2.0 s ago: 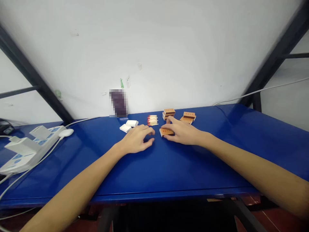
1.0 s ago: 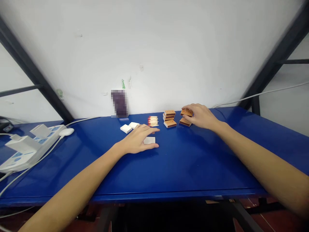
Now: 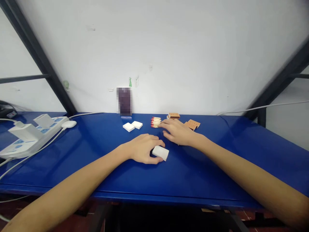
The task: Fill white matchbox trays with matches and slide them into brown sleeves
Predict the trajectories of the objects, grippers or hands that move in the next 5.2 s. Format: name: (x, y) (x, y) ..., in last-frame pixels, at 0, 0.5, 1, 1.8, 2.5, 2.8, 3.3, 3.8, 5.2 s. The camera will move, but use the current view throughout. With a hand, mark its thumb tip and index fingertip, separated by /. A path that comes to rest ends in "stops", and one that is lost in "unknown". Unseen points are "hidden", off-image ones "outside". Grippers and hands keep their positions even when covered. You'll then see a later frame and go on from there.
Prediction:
pile of red-tipped matches: (155, 122) (155, 123) (154, 129) (157, 135) stops
left hand: (162, 160)/(164, 149) (165, 160)/(168, 147) (154, 133)/(157, 129) (151, 143)/(146, 142) (146, 141)/(141, 139) (146, 143)/(141, 141) (147, 145)/(142, 143) (152, 141)/(144, 145) (154, 138)/(143, 139)
right hand: (165, 131)/(158, 129) (156, 129)/(149, 117) (157, 134)/(151, 126) (165, 144)/(163, 149) (161, 143)/(156, 143) (162, 142)/(158, 143) (163, 146)/(160, 146) (162, 145)/(160, 147) (162, 145)/(157, 147)

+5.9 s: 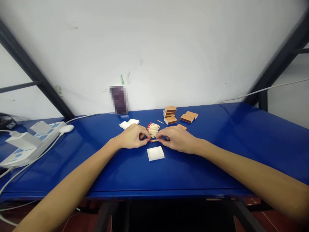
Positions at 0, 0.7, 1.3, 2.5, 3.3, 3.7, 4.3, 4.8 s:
small bunch of red-tipped matches: (154, 140) (156, 142) (155, 143) (157, 146) stops
right hand: (160, 140)/(157, 141) (159, 142)/(156, 144) (159, 143)/(157, 145) (159, 138)/(153, 138) (160, 139)/(154, 139) (161, 139)/(151, 136) (160, 139)/(152, 138) (160, 139)/(155, 140)

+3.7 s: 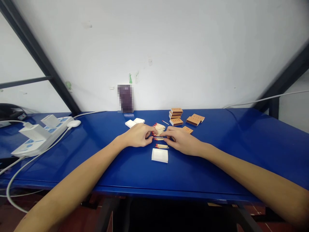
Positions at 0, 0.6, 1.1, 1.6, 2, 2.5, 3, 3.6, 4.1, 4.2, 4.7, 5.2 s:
left hand: (149, 138)/(156, 137) (151, 137)/(158, 139) (152, 138)/(158, 138) (151, 138)/(157, 140) (152, 139)/(156, 140) (151, 140)/(156, 141) (152, 140)/(156, 141) (154, 141)/(156, 141) (154, 132)/(151, 137) (154, 132)/(151, 137) (158, 152)/(146, 145) (163, 161)/(148, 149)
right hand: (165, 139)/(156, 136) (165, 139)/(157, 138) (165, 139)/(160, 140) (165, 139)/(159, 140) (164, 138)/(161, 141) (164, 139)/(161, 141) (164, 139)/(161, 142) (165, 139)/(161, 142) (162, 141)/(162, 144) (163, 142)/(162, 145) (161, 148)/(162, 146) (161, 148)/(162, 146)

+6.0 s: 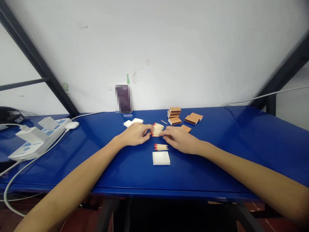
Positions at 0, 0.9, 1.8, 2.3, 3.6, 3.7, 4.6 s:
right hand: (166, 137)/(159, 139) (166, 138)/(158, 139) (164, 139)/(157, 139) (164, 138)/(158, 140) (164, 138)/(160, 140) (163, 138)/(160, 140) (161, 142)/(161, 145)

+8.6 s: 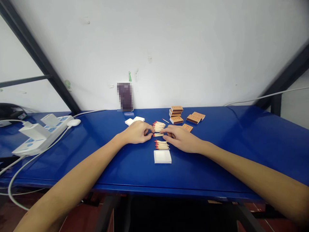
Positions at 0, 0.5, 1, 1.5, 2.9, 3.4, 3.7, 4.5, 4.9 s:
left hand: (150, 135)/(154, 135) (151, 138)/(155, 139) (149, 129)/(153, 128) (150, 132)/(154, 132) (151, 136)/(153, 136) (151, 136)/(153, 133) (151, 135)/(154, 133) (151, 136)/(154, 135) (151, 138)/(154, 140)

